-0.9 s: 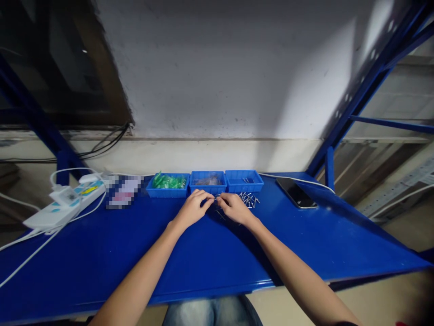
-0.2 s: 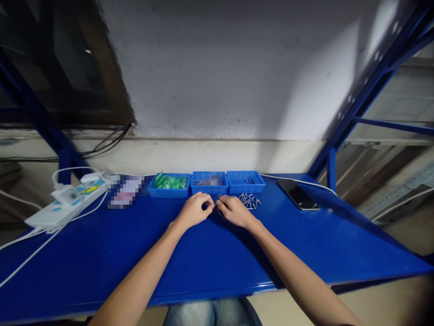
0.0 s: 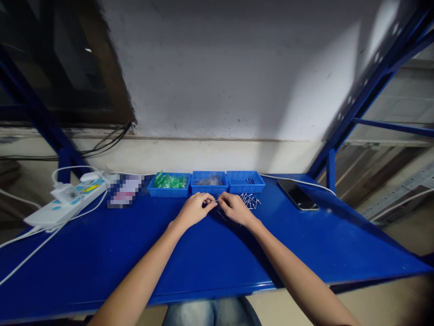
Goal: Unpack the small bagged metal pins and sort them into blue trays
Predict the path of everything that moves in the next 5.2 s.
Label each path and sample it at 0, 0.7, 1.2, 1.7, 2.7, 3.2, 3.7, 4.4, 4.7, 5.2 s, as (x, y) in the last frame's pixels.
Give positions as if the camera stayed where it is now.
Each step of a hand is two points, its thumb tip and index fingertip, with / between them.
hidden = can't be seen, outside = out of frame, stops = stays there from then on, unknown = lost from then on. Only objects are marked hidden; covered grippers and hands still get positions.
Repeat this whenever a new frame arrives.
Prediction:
thin metal pin: (216, 201) (234, 178) hidden hidden hidden hidden hidden hidden hidden hidden
left hand: (214, 202)/(215, 204) (218, 207)/(215, 208) (210, 198)/(210, 200) (212, 193)/(214, 199) (217, 206)/(219, 209) (214, 196)/(215, 200) (214, 198)/(215, 198) (218, 213)/(219, 215) (213, 209)/(216, 209) (215, 204)/(216, 206)
right hand: (220, 200)/(220, 205) (238, 181)/(237, 180) (220, 196)/(222, 204) (221, 197)/(220, 199) (228, 191)/(228, 197) (220, 197)/(221, 203) (220, 193)/(223, 204) (238, 191)/(235, 192) (227, 198)/(225, 199) (220, 197)/(222, 206)

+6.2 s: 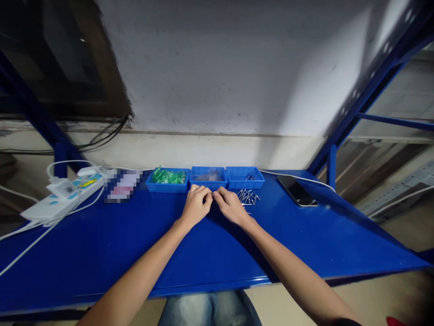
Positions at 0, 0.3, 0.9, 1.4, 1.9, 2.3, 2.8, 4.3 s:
pile of metal pins: (246, 197) (246, 197) (246, 197) (246, 197) (246, 197) (246, 197) (246, 197) (229, 210)
small clear plastic bag: (232, 216) (232, 216) (232, 216) (232, 216) (223, 193) (215, 192) (219, 186) (238, 223)
left hand: (211, 194)/(212, 201) (212, 192)/(214, 197) (212, 192)/(213, 193) (212, 203)/(212, 197) (215, 201)/(220, 197) (212, 189)/(214, 194) (215, 198)/(219, 196) (224, 223)/(222, 201)
right hand: (216, 193)/(217, 201) (217, 193)/(218, 198) (221, 188)/(221, 196) (232, 184)/(233, 187) (222, 186)/(222, 191) (220, 197)/(214, 197) (222, 185)/(220, 190) (237, 220)/(232, 194)

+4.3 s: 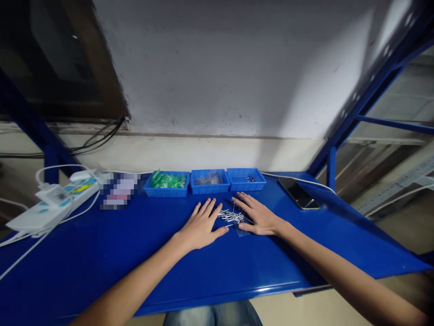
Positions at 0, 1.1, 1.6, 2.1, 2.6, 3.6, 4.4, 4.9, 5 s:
pile of metal pins: (231, 215) (210, 212) (215, 214) stops
small clear plastic bag: (241, 228) (220, 229) stops
thin metal pin: hidden hidden (211, 206) (211, 211) (212, 206) (236, 184) hidden hidden hidden
thin metal pin: hidden hidden hidden hidden hidden hidden (209, 204) (248, 180) hidden
left hand: (227, 229)/(224, 205) (201, 201)/(204, 199) (212, 205)/(210, 202) (210, 208)/(213, 202) (209, 204)/(206, 216) (202, 207)/(204, 210) (205, 204)/(209, 207) (191, 204)/(193, 206) (194, 203)/(195, 207)
right hand: (240, 226)/(234, 198) (211, 219)/(210, 209) (216, 210)/(215, 212) (216, 212)/(215, 214) (216, 210)/(215, 209) (237, 185)/(236, 182) (213, 208)/(214, 209) (246, 182)/(250, 181) (234, 188)/(236, 187)

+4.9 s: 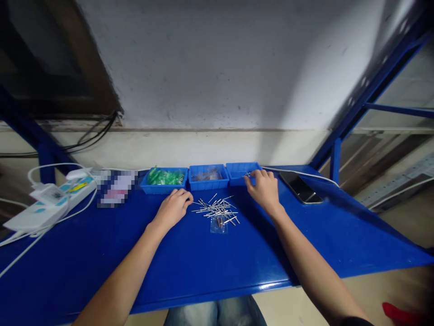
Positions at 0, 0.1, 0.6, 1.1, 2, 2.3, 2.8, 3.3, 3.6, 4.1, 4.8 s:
thin metal pin: (196, 203) (197, 201) (206, 199) (238, 166) hidden hidden hidden hidden hidden hidden hidden
thin metal pin: hidden hidden hidden hidden hidden hidden (204, 205) (207, 200) (207, 199) (212, 191) hidden
left hand: (190, 200)/(192, 203) (192, 199)/(193, 203) (203, 201)/(205, 199) (196, 207)/(199, 206) (200, 200)/(202, 201) (201, 202)/(203, 203) (199, 204)/(201, 207) (203, 202)/(207, 200) (204, 202)/(206, 201) (200, 201)/(204, 193) (202, 204)/(202, 207)
right hand: (245, 177)/(250, 176) (233, 184)/(235, 182) (210, 201)/(212, 203) (240, 173)/(241, 176) (209, 203)/(210, 203) (218, 194)/(218, 195) (213, 200)/(213, 194) (209, 203)/(210, 206) (209, 203)/(210, 204) (222, 191)/(220, 191) (211, 204)/(210, 204)

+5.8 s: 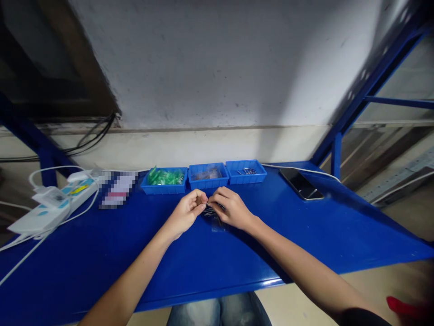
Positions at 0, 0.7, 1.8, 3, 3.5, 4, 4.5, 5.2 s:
thin metal pin: (207, 201) (231, 169) hidden hidden hidden hidden hidden hidden
thin metal pin: hidden hidden hidden (208, 198) (248, 171) hidden hidden hidden
left hand: (208, 204)/(206, 202) (203, 199)/(208, 196) (202, 199)/(204, 203) (202, 198)/(204, 203) (206, 210)/(208, 209) (205, 209)/(206, 208) (198, 199)/(202, 202) (201, 197)/(201, 206)
right hand: (211, 204)/(209, 206) (233, 176)/(234, 178) (213, 199)/(212, 197) (211, 201)/(210, 199) (248, 169)/(251, 162) (212, 202)/(212, 200) (212, 205)/(211, 201) (209, 207)/(210, 204)

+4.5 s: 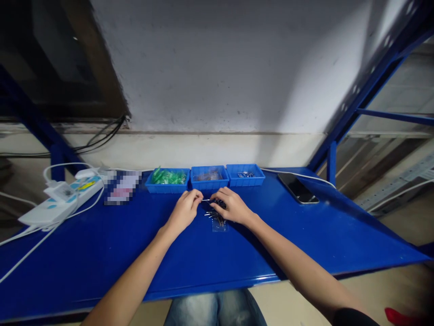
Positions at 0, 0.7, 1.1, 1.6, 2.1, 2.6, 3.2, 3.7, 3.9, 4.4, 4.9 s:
thin metal pin: (207, 200) (207, 201) (240, 164) hidden hidden hidden hidden hidden hidden hidden hidden
thin metal pin: hidden hidden hidden (204, 200) (206, 194) (207, 194) (244, 174) hidden hidden hidden hidden
thin metal pin: hidden hidden hidden hidden hidden hidden hidden (208, 199) (209, 196) (246, 169) hidden
left hand: (200, 198)/(203, 201) (203, 196)/(202, 205) (208, 216)/(205, 214) (202, 199)/(201, 199) (202, 193)/(201, 192) (201, 195)/(203, 195) (207, 207)/(207, 211) (204, 198)/(205, 202) (205, 198)/(206, 200) (213, 213)/(213, 214) (202, 196)/(205, 199)
right hand: (212, 204)/(212, 201) (210, 206)/(210, 203) (243, 170)/(243, 170) (209, 205)/(209, 202) (211, 197)/(211, 199) (213, 197)/(213, 198) (243, 173)/(246, 173) (212, 200)/(212, 201) (212, 198)/(213, 199) (247, 172)/(249, 175) (212, 204)/(211, 202)

